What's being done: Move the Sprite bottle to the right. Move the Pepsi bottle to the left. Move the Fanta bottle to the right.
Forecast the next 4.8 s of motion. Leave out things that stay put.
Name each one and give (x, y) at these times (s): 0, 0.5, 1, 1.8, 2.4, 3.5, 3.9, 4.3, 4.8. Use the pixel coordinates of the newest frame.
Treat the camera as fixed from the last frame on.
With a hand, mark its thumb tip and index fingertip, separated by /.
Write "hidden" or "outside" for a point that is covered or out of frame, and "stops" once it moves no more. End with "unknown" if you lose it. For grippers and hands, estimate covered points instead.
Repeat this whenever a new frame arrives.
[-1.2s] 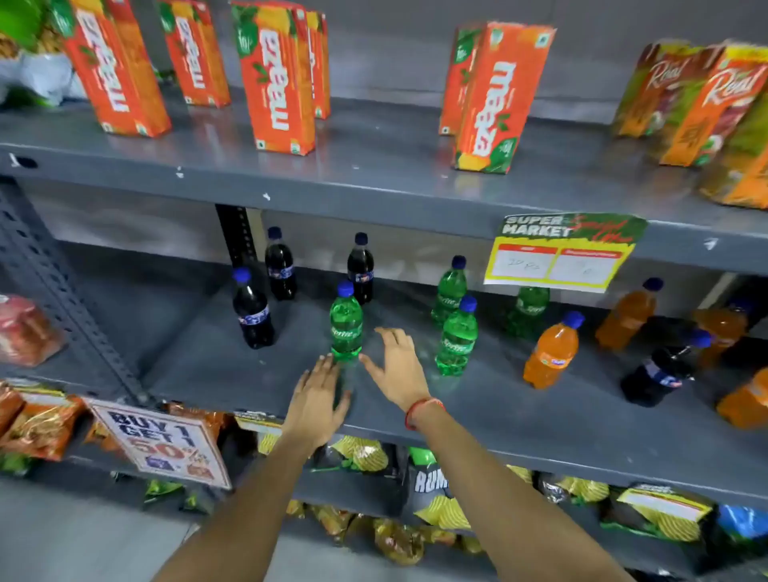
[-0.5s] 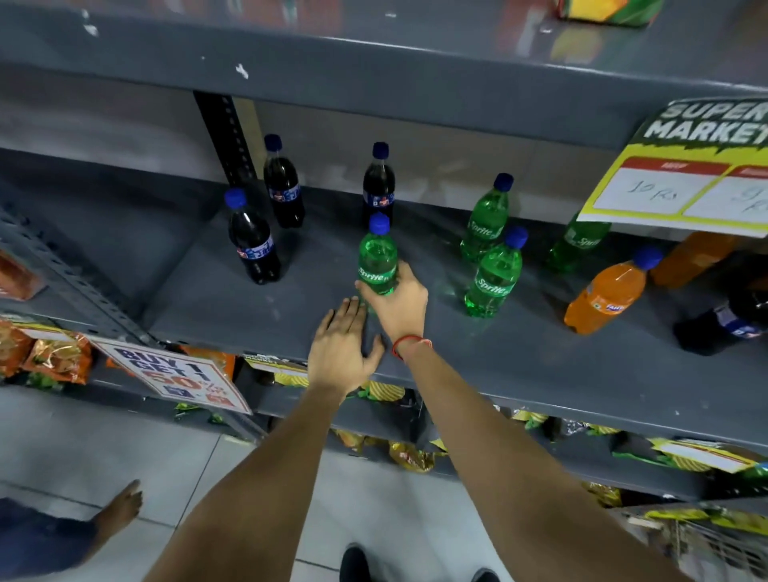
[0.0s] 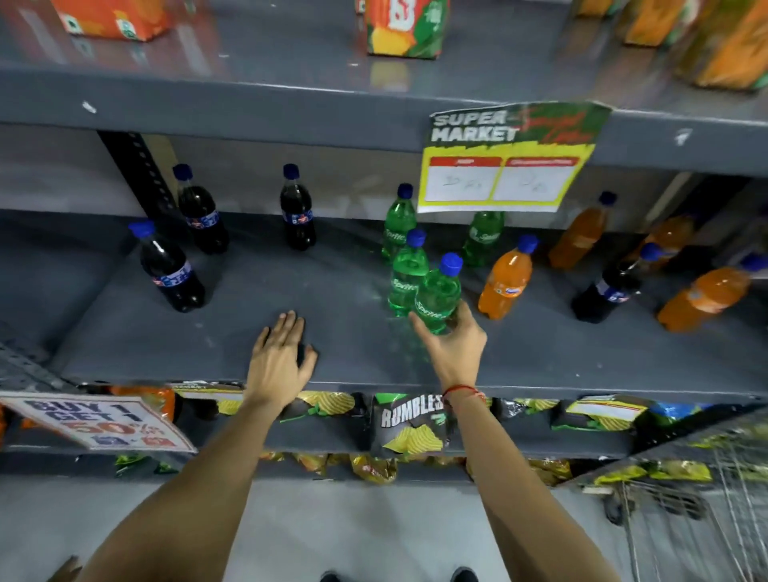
green Sprite bottle: (438, 295) (461, 295) stops
dark Pepsi bottle: (612, 288) (612, 288) (621, 282) (414, 297) (297, 269) (285, 271) stops
left hand: (309, 345)/(296, 321) (416, 361)/(399, 329) (432, 369)/(402, 326) (361, 347)/(348, 317) (293, 346)/(276, 315) (294, 343)/(281, 315) (396, 344)/(386, 320) (440, 355)/(415, 331) (443, 358)/(415, 336)
right hand: (413, 313)/(438, 298) (443, 318)/(469, 302) (582, 291)/(625, 294) (387, 314)/(412, 304) (275, 296)/(305, 278) (297, 311)/(319, 288) (450, 337)/(456, 331) (492, 318)/(521, 303) (487, 306)/(506, 298)

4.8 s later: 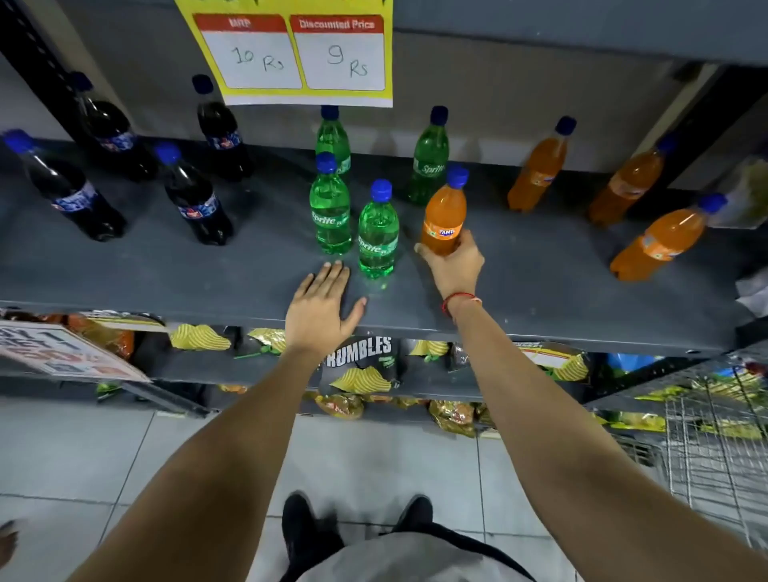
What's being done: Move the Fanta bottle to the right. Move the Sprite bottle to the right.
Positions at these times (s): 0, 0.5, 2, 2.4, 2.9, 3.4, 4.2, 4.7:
green Sprite bottle: (378, 233) (378, 233) (378, 233) (378, 233) (423, 205) (435, 218) stops
orange Fanta bottle: (445, 216) (557, 217) (561, 230) stops
right hand: (417, 245)/(441, 238) (519, 247)/(543, 237) (519, 263)/(556, 262) (358, 258)/(402, 233) (402, 239)/(422, 232) (407, 255)/(445, 235) (425, 255)/(456, 238) (521, 255)/(558, 258)

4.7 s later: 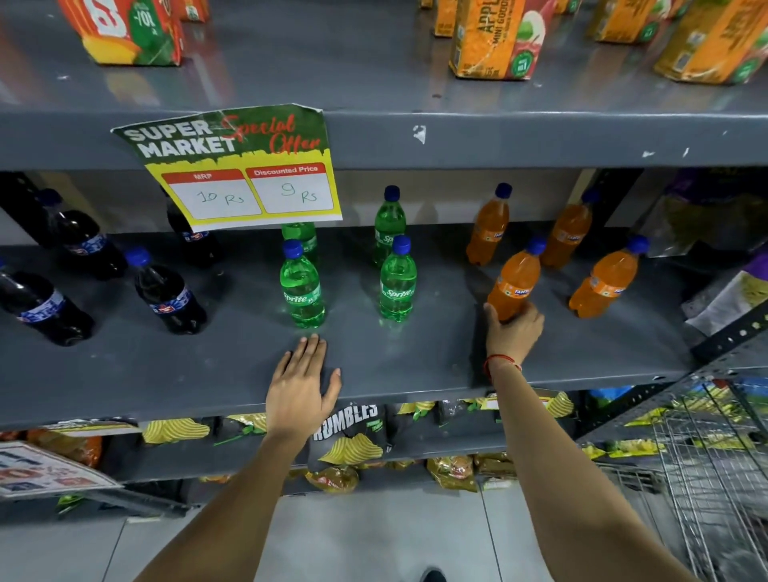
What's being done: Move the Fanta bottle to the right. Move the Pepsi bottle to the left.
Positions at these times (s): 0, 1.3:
orange Fanta bottle: (515, 283) (471, 297)
left hand: (335, 370)/(319, 348) (181, 400)/(176, 374)
right hand: (486, 306)/(520, 305) (176, 332)/(206, 297)

